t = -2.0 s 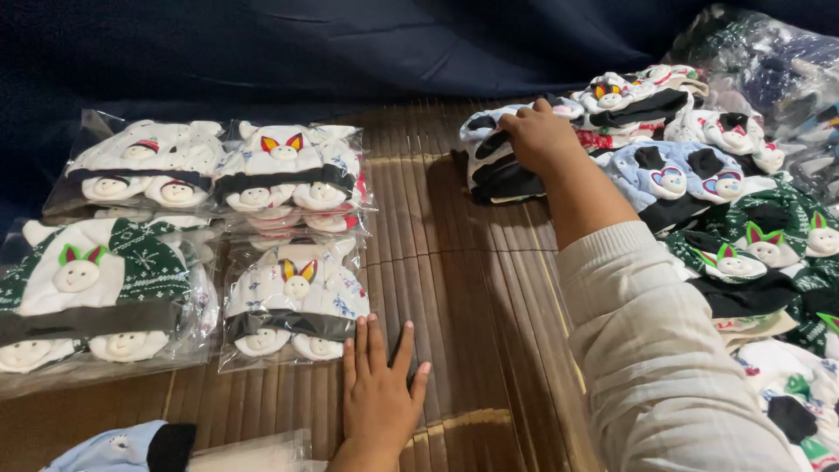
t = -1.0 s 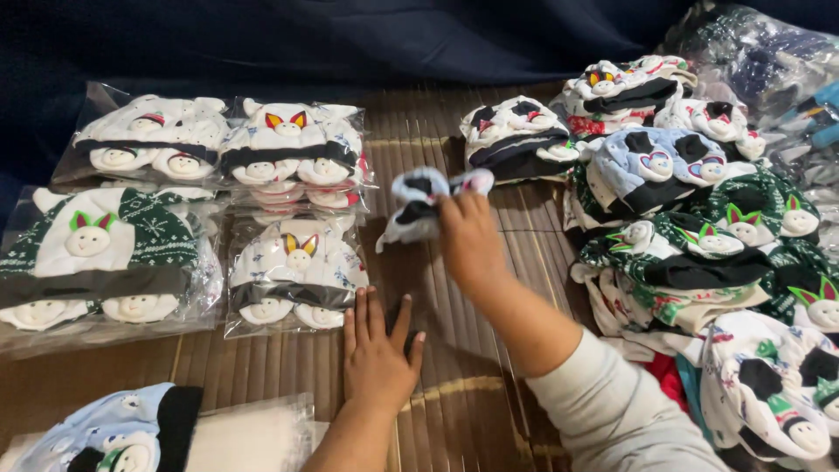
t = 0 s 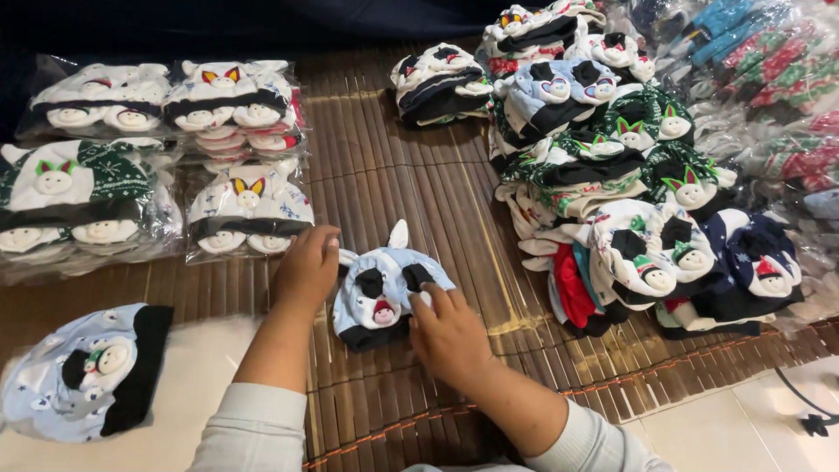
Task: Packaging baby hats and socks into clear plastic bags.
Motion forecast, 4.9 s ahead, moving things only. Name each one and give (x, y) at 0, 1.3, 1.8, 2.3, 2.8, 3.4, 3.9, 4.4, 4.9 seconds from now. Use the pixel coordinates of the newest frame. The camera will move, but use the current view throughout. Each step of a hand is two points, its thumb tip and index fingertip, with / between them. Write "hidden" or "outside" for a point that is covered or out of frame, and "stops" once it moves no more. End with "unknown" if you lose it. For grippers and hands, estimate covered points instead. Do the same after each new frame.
light blue baby hat with white ears and black cuff: (389, 294) (383, 307) (383, 307) (383, 307) (383, 307) (383, 307) (383, 307) (383, 307) (414, 283)
light blue baby sock with red-capped face: (375, 296) (375, 296) (375, 296) (375, 296) (375, 296) (376, 285) (305, 293) stops
light blue baby sock with red-capped face: (425, 283) (413, 286) (413, 286) (413, 286) (413, 286) (429, 289) (475, 263) stops
left hand: (337, 242)/(336, 233) (245, 265)/(253, 286) (201, 390)/(204, 373) (201, 413)/(161, 383) (310, 358)/(300, 317) (384, 315)/(381, 279) (322, 332)/(316, 297) (401, 334)/(413, 297) (396, 296)/(397, 284)
right hand: (410, 319)/(409, 292) (413, 326)/(399, 290) (412, 329)/(402, 294) (413, 328)/(402, 293) (412, 333)/(395, 294) (437, 321)/(425, 293) (478, 282)/(480, 254) (469, 295)/(458, 263) (474, 296)/(477, 258)

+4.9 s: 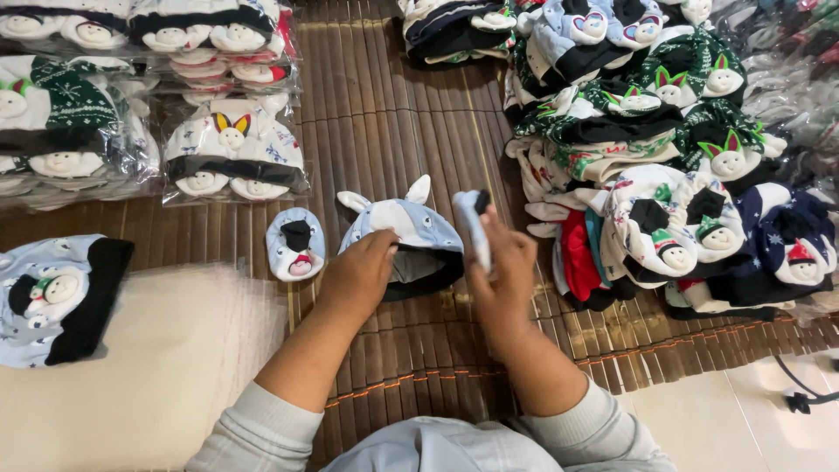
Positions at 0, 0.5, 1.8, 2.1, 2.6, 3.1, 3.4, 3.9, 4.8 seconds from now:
light blue baby hat with white ears and black cuff: (402, 241) (399, 237) (412, 237) (401, 244) (380, 249) (412, 234) (407, 234) (400, 240) (400, 237)
light blue baby sock with red-capped face: (296, 245) (296, 245) (296, 245) (299, 242) (402, 213) (384, 268) (388, 277) (381, 294) (380, 301)
light blue baby sock with red-capped face: (473, 226) (442, 260) (431, 289) stops
left hand: (392, 253)/(395, 240) (401, 245)/(406, 238) (394, 273)/(398, 262) (413, 241)/(415, 230) (391, 282)/(391, 261) (375, 254)/(377, 244) (371, 250)/(368, 248) (371, 279)/(375, 272) (359, 290)/(361, 273)
right hand: (475, 258)/(482, 217) (431, 276)/(421, 255) (331, 285)/(320, 251) (315, 283)/(286, 254) (430, 218)/(426, 205) (383, 301)/(365, 282) (385, 300)/(372, 279) (374, 313)/(372, 298) (455, 279)/(453, 260)

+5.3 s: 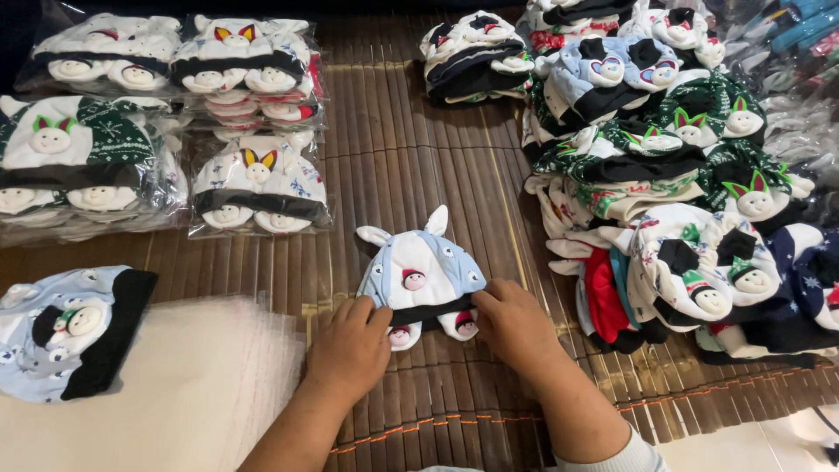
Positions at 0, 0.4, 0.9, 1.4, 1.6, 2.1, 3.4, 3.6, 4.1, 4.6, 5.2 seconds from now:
light blue baby hat with white ears and black cuff: (419, 273) (410, 278) (410, 278) (410, 278) (410, 278) (410, 278) (410, 278) (410, 278) (410, 278) (415, 280) (474, 280)
light blue baby sock with red-capped face: (402, 333) (402, 333) (402, 333) (402, 333) (402, 333) (402, 333) (402, 333) (402, 333) (402, 333) (397, 338) (470, 335)
light blue baby sock with red-capped face: (460, 324) (460, 324) (460, 324) (460, 324) (460, 324) (460, 324) (460, 324) (460, 324) (460, 324) (460, 329) (516, 315)
clear plastic bag: hidden hidden hidden hidden hidden hidden (258, 381) (304, 355) (351, 330) (315, 341) (323, 320)
left hand: (383, 333)/(384, 317) (420, 295)/(409, 252) (420, 292)/(408, 254) (416, 298)/(406, 251) (399, 296)/(391, 250) (219, 437)/(194, 412) (198, 378)/(165, 342) (301, 366)/(264, 332) (327, 362)/(315, 319) (335, 355)/(355, 320) (361, 363)/(383, 324)
right hand: (480, 314)/(479, 304) (437, 288)/(425, 256) (420, 288)/(410, 249) (421, 291)/(412, 248) (416, 292)/(408, 249) (415, 294)/(410, 251) (318, 347)/(313, 342) (375, 337)/(364, 326) (447, 291)/(487, 292) (447, 294)/(473, 281) (512, 275)/(530, 254)

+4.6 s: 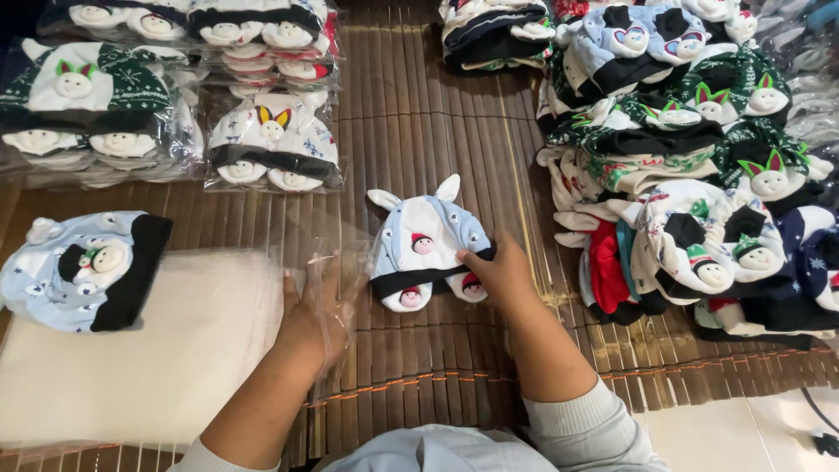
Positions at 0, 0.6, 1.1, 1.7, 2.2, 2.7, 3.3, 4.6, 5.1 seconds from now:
light blue baby hat with white ears and black cuff: (427, 240) (486, 243) (450, 235) (454, 237) (451, 234) (470, 228) (577, 230) (508, 267) (462, 277)
light blue baby sock with red-capped face: (406, 295) (479, 294) hidden hidden hidden hidden hidden hidden hidden
light blue baby sock with red-capped face: (469, 286) (527, 275) hidden hidden hidden hidden hidden hidden hidden
clear plastic bag: (328, 291) (336, 272) (346, 285) (352, 286) (347, 283) (347, 266) (415, 223) (431, 198) (438, 209)
left hand: (347, 306)/(367, 275) (370, 315)/(393, 280) (391, 314)/(408, 291) (381, 314)/(384, 294) (395, 356)/(381, 315) (383, 313)/(389, 285) (461, 299)/(462, 277) (475, 270)/(481, 233) (480, 270)/(481, 228)
right hand: (458, 256)/(485, 246) (525, 240)/(545, 221) (451, 256)/(445, 236) (440, 282)/(431, 265) (446, 295)/(443, 259) (476, 273)/(463, 245) (577, 291)/(579, 250) (506, 313)/(509, 271) (483, 332)/(494, 276)

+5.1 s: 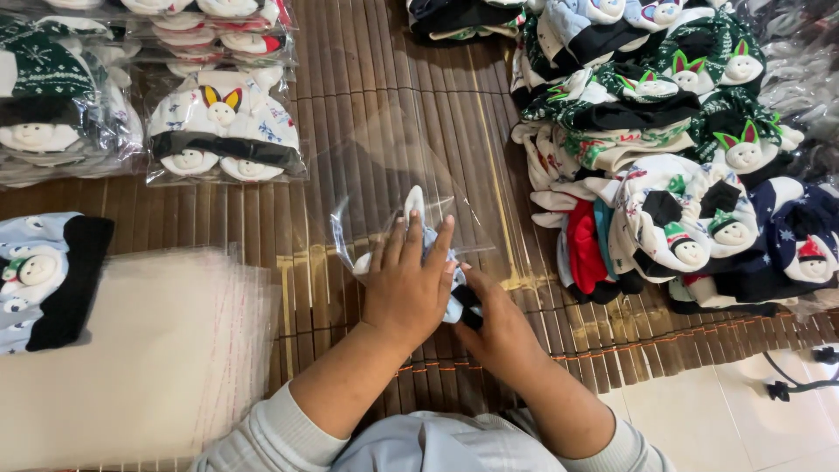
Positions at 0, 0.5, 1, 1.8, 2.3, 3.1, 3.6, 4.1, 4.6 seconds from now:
light blue baby hat with white ears and black cuff: (433, 269) (437, 238) (419, 235) (405, 236) (393, 244) (404, 234) (413, 232) (411, 233) (398, 225)
clear plastic bag: (404, 197) (404, 203) (395, 199) (388, 213) (392, 228) (400, 236) (404, 238) (405, 237) (397, 233)
left hand: (451, 260)/(451, 216) (487, 287)/(490, 238) (460, 274)/(464, 226) (450, 277)/(458, 227) (466, 295)/(472, 244) (466, 309)/(468, 255) (475, 314)/(483, 264) (473, 314)/(486, 273) (458, 300)/(477, 261)
right hand: (456, 323)/(465, 265) (459, 298)/(474, 271) (435, 300)/(445, 267) (437, 288)/(439, 282) (444, 290)/(445, 256) (419, 292)/(424, 253) (430, 290)/(423, 253) (416, 299)/(410, 244) (396, 280)/(383, 253)

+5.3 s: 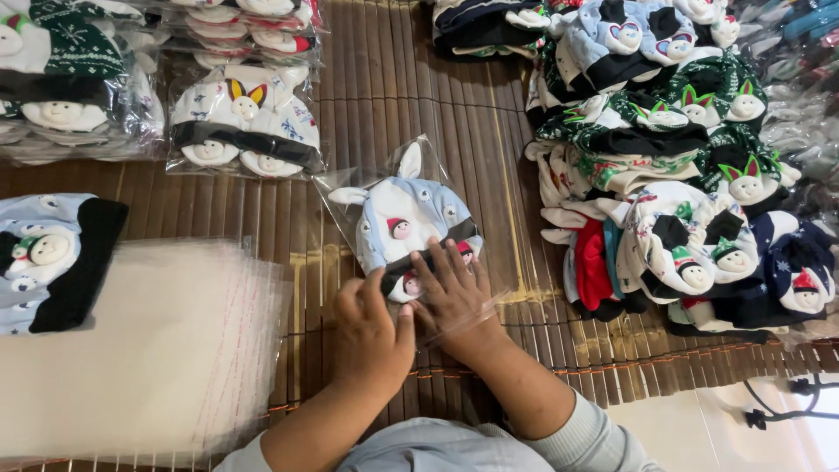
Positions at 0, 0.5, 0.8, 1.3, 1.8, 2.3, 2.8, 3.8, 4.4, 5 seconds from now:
light blue baby hat with white ears and black cuff: (412, 224) (409, 223) (399, 219) (387, 213) (384, 215) (396, 216) (409, 215) (402, 216) (412, 226) (410, 227)
light blue baby sock with red-capped face: (405, 286) (398, 284) (392, 279) (385, 271) (378, 278) (386, 278) (399, 274) (396, 271) (396, 284) (394, 286)
light blue baby sock with red-capped face: (465, 250) (460, 249) (454, 241) (441, 234) (443, 235) (447, 241) (454, 238) (447, 242) (454, 265) (452, 268)
clear plastic bag: (412, 239) (410, 240) (401, 237) (393, 232) (389, 234) (399, 232) (412, 234) (415, 247) (419, 262) (415, 265)
left hand: (406, 312)/(378, 270) (396, 321)/(359, 274) (385, 328)/(369, 285) (383, 326)/(369, 283) (483, 276)/(484, 236) (508, 283)/(510, 248) (503, 337)/(513, 268) (324, 204)/(308, 180) (334, 205)/(322, 172) (333, 178)/(319, 154)
right hand: (409, 304)/(418, 251) (402, 299)/(409, 245) (400, 287)/(403, 243) (391, 283)/(387, 238) (451, 261)/(418, 232) (421, 259)/(403, 238) (462, 305)/(432, 252) (480, 243)/(477, 250) (491, 272)/(489, 269) (466, 173)/(465, 177)

